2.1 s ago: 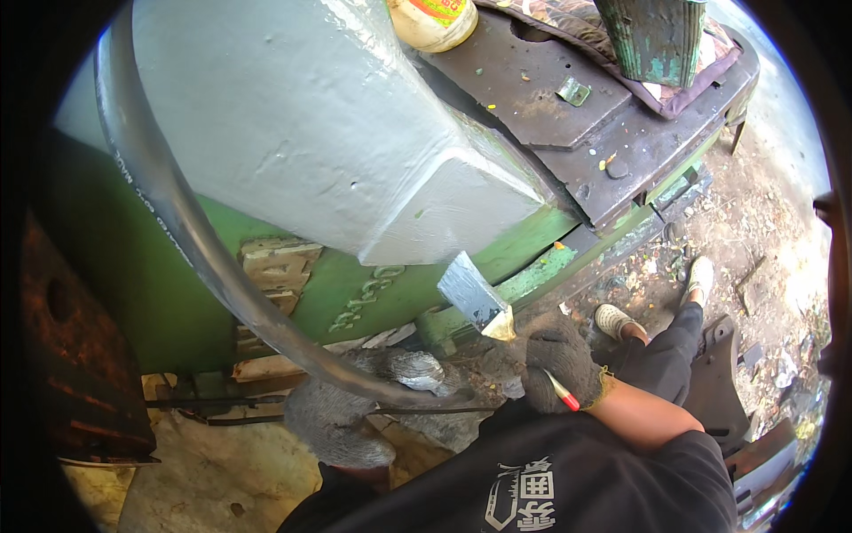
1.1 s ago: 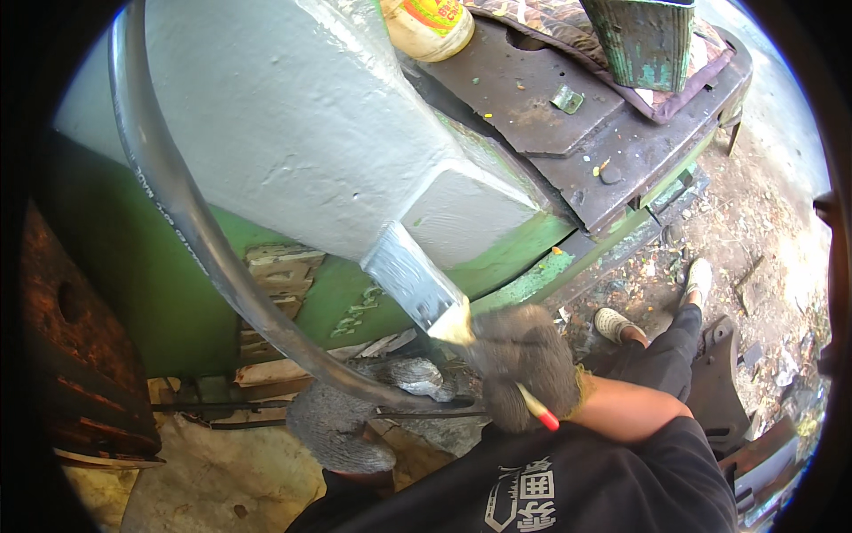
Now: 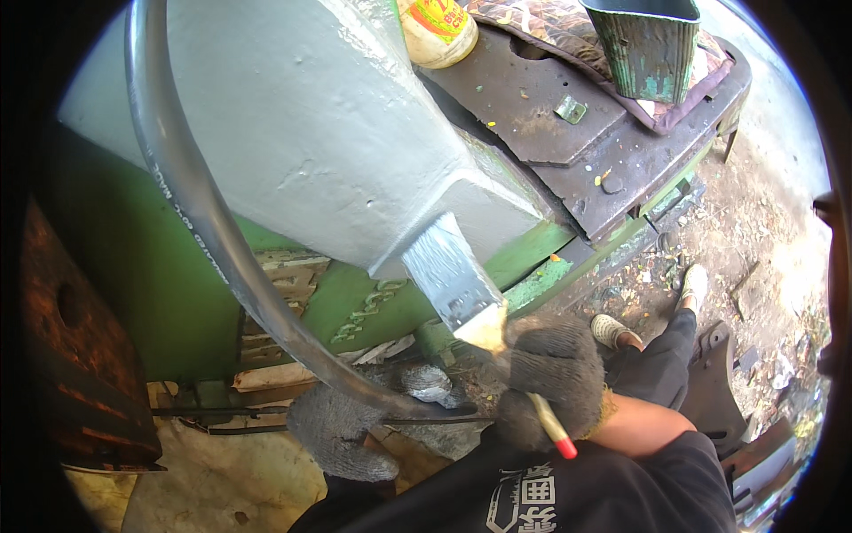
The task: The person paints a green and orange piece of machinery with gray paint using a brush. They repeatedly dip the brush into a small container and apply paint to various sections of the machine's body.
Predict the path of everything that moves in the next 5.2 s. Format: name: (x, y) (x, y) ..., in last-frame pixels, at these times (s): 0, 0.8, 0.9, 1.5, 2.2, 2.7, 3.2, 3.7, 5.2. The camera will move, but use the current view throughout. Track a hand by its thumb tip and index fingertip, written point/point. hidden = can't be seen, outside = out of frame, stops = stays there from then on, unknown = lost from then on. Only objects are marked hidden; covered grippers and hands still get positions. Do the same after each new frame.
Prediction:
paintbrush with red-tipped wooden handle: (485, 328) (552, 280) (548, 271) (541, 291) (506, 287) (505, 320) (456, 350) (496, 297) (537, 270)
thick black cable: (208, 220) (174, 213) (174, 212) (194, 212) (207, 209) (210, 218) (212, 227) (173, 236) (168, 223)
left hand: (377, 454)/(338, 394) (371, 448)/(332, 387) (371, 448)/(332, 387) (371, 449)/(333, 388) (369, 444)/(333, 381) (367, 449)/(329, 386) (361, 455)/(329, 389) (348, 457)/(330, 383) (364, 444)/(353, 390)
right hand: (490, 404)/(490, 371) (572, 323)/(559, 301) (579, 320)/(565, 298) (542, 324)/(540, 299) (519, 373)/(515, 351) (505, 378)/(496, 352) (485, 397)/(477, 379) (525, 343)/(519, 316) (551, 328)/(548, 301)

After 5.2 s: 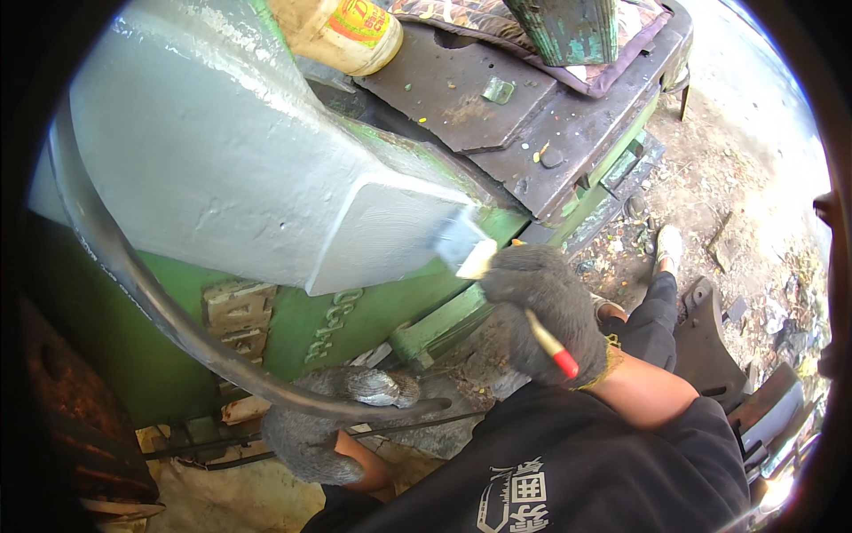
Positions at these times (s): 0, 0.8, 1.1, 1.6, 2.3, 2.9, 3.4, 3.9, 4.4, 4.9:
paintbrush with red-tipped wooden handle: (478, 260) (493, 261) (461, 307) (495, 252) (511, 260) (509, 289) (404, 342) (493, 302) (441, 333) (477, 297)
thick black cable: (128, 273) (124, 284) (120, 299) (121, 295) (122, 297) (135, 327) (144, 339) (146, 343) (139, 347) (145, 340)
left hand: (343, 457)/(322, 406) (329, 450)/(315, 397) (328, 452)/(314, 398) (325, 446)/(311, 395) (327, 436)/(312, 389) (327, 435)/(309, 394) (329, 437)/(302, 409) (309, 414)/(279, 406) (295, 406)/(268, 407) (286, 408)/(264, 414)
right hand: (504, 316)/(493, 290) (504, 322)/(497, 292) (496, 363)/(475, 329) (505, 313)/(499, 281) (522, 314)/(516, 289) (517, 326)/(510, 306) (442, 398)/(427, 374) (503, 348)/(499, 322) (468, 382)/(451, 360) (489, 353)/(479, 322)

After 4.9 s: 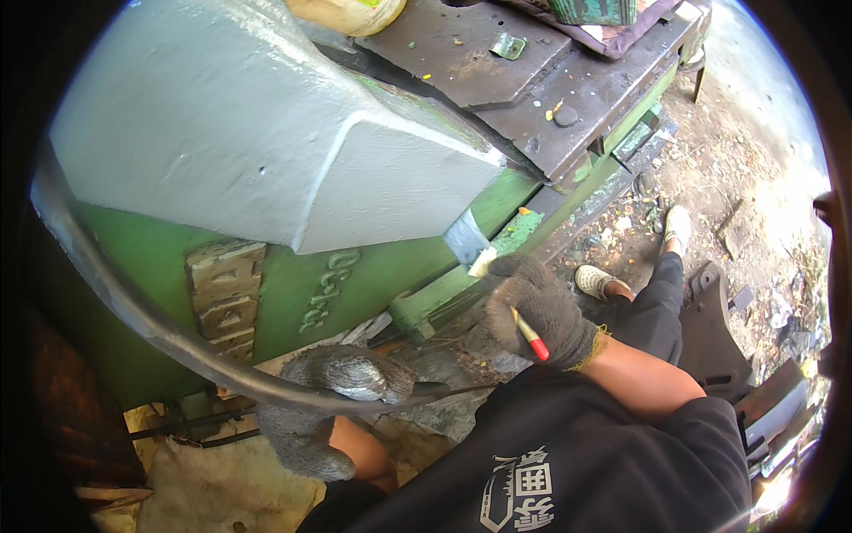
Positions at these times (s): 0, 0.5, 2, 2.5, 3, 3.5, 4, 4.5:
paintbrush with red-tipped wooden handle: (483, 263) (390, 344) (433, 265) (409, 306) (483, 278) (530, 249) (549, 229) (523, 234)
thick black cable: (136, 316) (132, 321) (121, 316) (119, 315) (118, 320) (116, 329) stops
left hand: (280, 381)/(257, 388) (275, 388)/(255, 395) (263, 384)/(248, 390) (261, 379)/(247, 384) (260, 375)/(246, 379) (258, 372)/(246, 374) (254, 371)/(242, 372) (251, 374)/(241, 375)
right hand: (495, 323)/(485, 289) (435, 393)/(403, 372) (463, 319)/(445, 296) (467, 351)/(436, 316) (513, 323)/(495, 299) (538, 299)/(527, 275) (553, 281)/(541, 251) (533, 294)/(518, 262)

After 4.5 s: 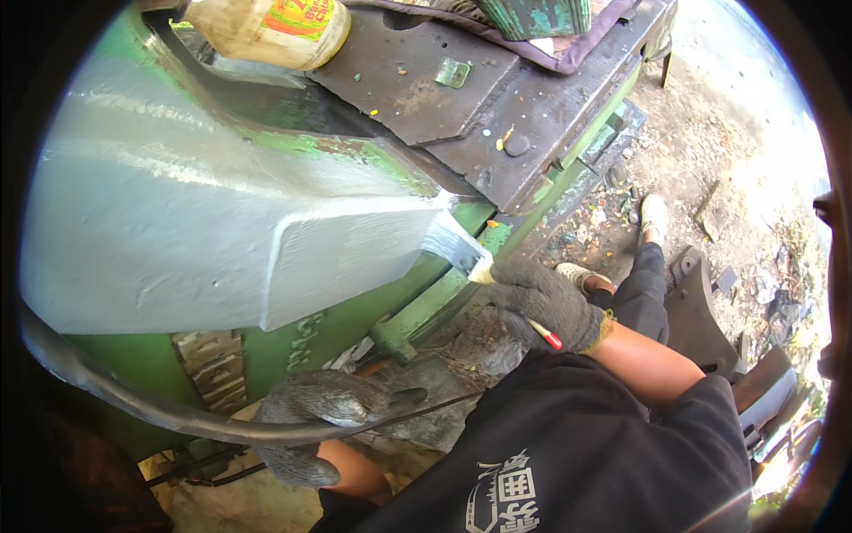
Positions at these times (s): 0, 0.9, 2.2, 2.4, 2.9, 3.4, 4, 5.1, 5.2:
paintbrush with red-tipped wooden handle: (482, 269) (514, 291) (480, 91) (397, 88) (414, 106) (300, 58) (542, 57) hidden hidden
thick black cable: (119, 392) (132, 356) (106, 307) stops
square green paint container: (538, 17) (538, 17) (538, 17) (538, 17) (538, 17) (538, 17) (538, 17) outside outside
left hand: (248, 414)/(239, 417) (322, 403)/(346, 358) (563, 292)/(553, 289) (570, 316)/(566, 307) (588, 368)/(590, 360) (543, 344)/(546, 335) (551, 311)/(548, 307) outside outside
right hand: (497, 325)/(478, 299) (532, 334)/(519, 316) (545, 112)/(500, 84) (461, 86)/(426, 81) (441, 115)/(413, 93) (323, 36)/(312, 37) (635, 84)/(559, 27) unknown

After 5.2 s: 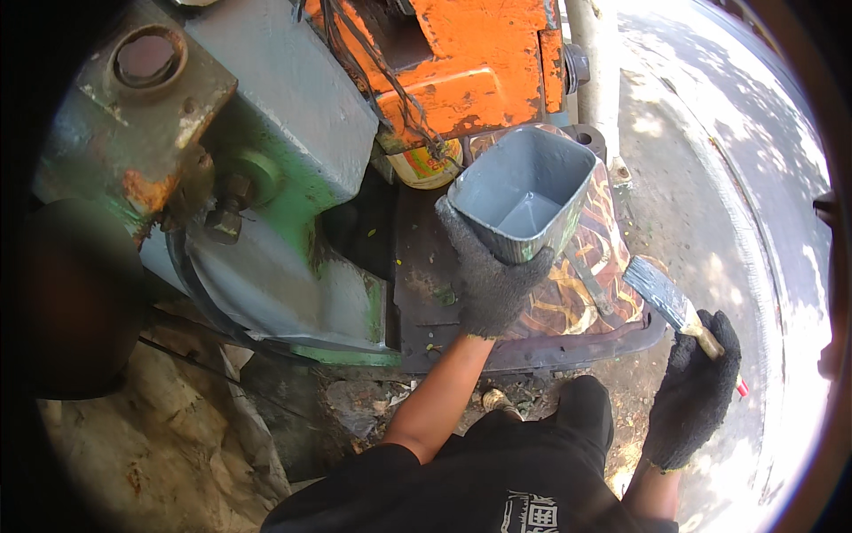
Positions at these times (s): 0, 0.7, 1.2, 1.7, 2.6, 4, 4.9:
paintbrush with red-tipped wooden handle: (690, 321) (612, 141) (555, 158) (553, 175) (594, 137) (639, 125) (586, 296)
square green paint container: (522, 193) (544, 180) stops
left hand: (553, 254)/(450, 198) (559, 240)/(482, 200) (500, 454)/(470, 450) (523, 417)/(494, 410) (540, 403)/(509, 393) (547, 394)/(512, 383) (456, 407)/(430, 391)
right hand: (712, 343)/(716, 318) (642, 126)/(624, 126) (553, 131)/(554, 134) (545, 155)/(534, 154) (615, 104)/(602, 110) (668, 111)/(651, 110) (610, 353)/(604, 319)

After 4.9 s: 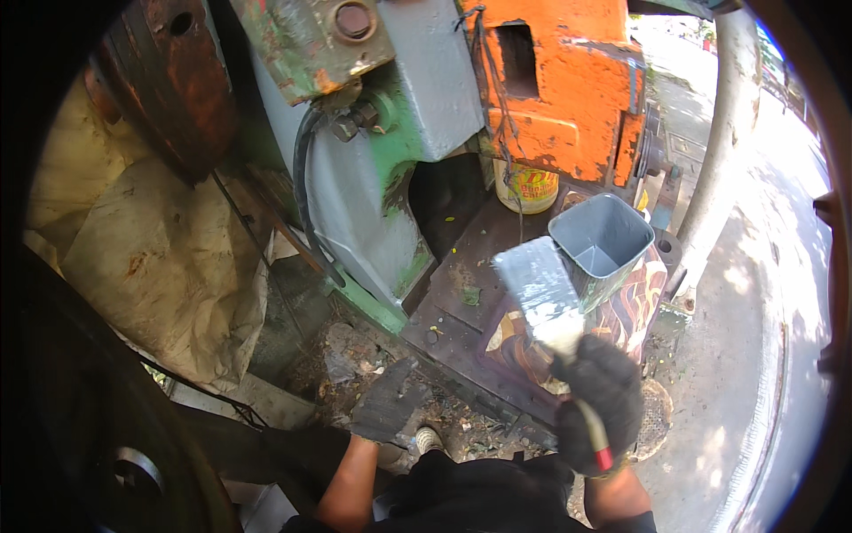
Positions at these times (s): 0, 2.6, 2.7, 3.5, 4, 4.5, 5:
paintbrush with red-tipped wooden handle: (562, 334) (447, 191) (451, 188) (463, 177) (444, 196) (437, 175) (442, 161)
left hand: (421, 389)/(410, 364) (407, 379)/(406, 367) (407, 379)/(406, 367) (412, 383)/(410, 370) (411, 391)/(411, 378) (416, 391)/(415, 377) (421, 391)/(420, 377)
right hand: (555, 395)/(565, 362) (481, 298)/(446, 259) (478, 294)/(442, 252) (488, 258)/(445, 229) (481, 273)/(443, 237) (485, 248)/(440, 222) (483, 252)/(445, 217)

